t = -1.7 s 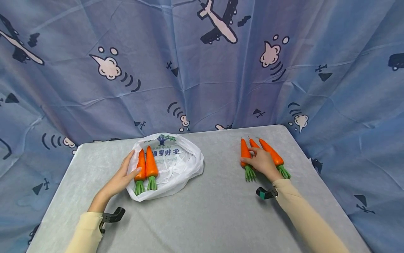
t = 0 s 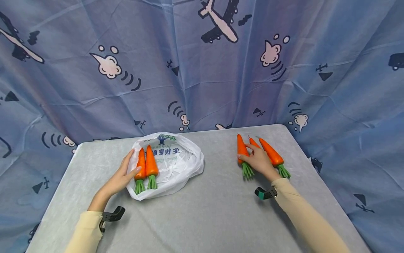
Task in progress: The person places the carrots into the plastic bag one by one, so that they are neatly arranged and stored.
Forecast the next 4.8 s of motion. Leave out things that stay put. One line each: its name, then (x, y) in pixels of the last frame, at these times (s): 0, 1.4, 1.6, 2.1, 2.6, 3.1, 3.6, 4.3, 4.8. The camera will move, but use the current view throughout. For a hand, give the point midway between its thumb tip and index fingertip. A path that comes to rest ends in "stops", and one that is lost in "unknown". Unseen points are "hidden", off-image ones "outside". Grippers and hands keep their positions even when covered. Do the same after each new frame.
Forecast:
orange carrot with green top: (242, 151) (225, 152) (221, 153) (213, 153) (204, 154) (197, 154) (188, 153) (174, 155) (167, 154)
right hand: (248, 150) (231, 151) (227, 152) (218, 152) (210, 153) (202, 152) (194, 153) (179, 154) (172, 153)

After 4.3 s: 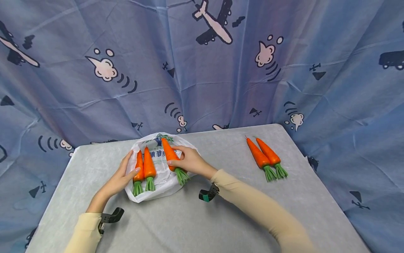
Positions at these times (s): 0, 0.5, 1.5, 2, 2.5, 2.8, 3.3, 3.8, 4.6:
orange carrot with green top: (171, 156) (164, 155) (156, 157) (157, 155) (158, 156) (158, 157) stops
right hand: (176, 155) (170, 154) (163, 156) (164, 154) (165, 155) (165, 155) (164, 157) stops

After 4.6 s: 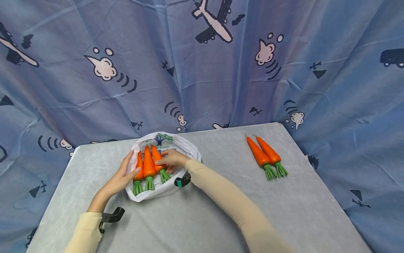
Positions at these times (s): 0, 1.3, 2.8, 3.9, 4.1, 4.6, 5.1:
right hand: (166, 158) (210, 141) (266, 144) (262, 148) (261, 149) stops

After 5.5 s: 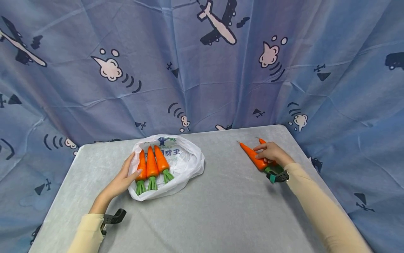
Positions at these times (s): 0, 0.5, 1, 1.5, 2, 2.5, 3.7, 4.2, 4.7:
orange carrot with green top: (254, 157) (252, 158) (252, 159) (250, 159) (250, 159) (250, 158) (241, 155) (232, 154) (223, 152)
right hand: (260, 153) (257, 154) (257, 152) (256, 153) (255, 154) (255, 154) (247, 151) (238, 150) (229, 148)

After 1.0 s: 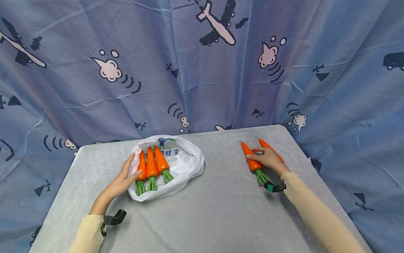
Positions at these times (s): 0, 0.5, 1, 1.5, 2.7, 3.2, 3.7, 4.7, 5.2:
orange carrot with green top: (251, 159) (250, 159) (249, 159) (249, 159) (240, 155) (232, 154) (223, 152) (201, 154) (190, 157)
right hand: (256, 152) (255, 153) (255, 154) (255, 154) (246, 151) (237, 150) (229, 148) (206, 151) (195, 153)

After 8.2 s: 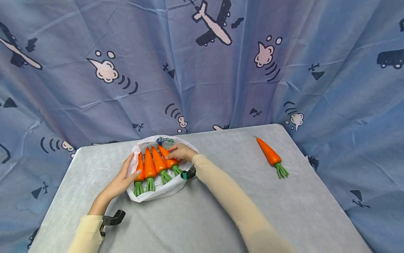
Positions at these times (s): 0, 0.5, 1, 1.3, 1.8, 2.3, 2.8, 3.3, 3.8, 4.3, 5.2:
right hand: (173, 154) (173, 155) (173, 155) (173, 154) (177, 147) (196, 137) (224, 138) (252, 139) (271, 137) (275, 147) (275, 151)

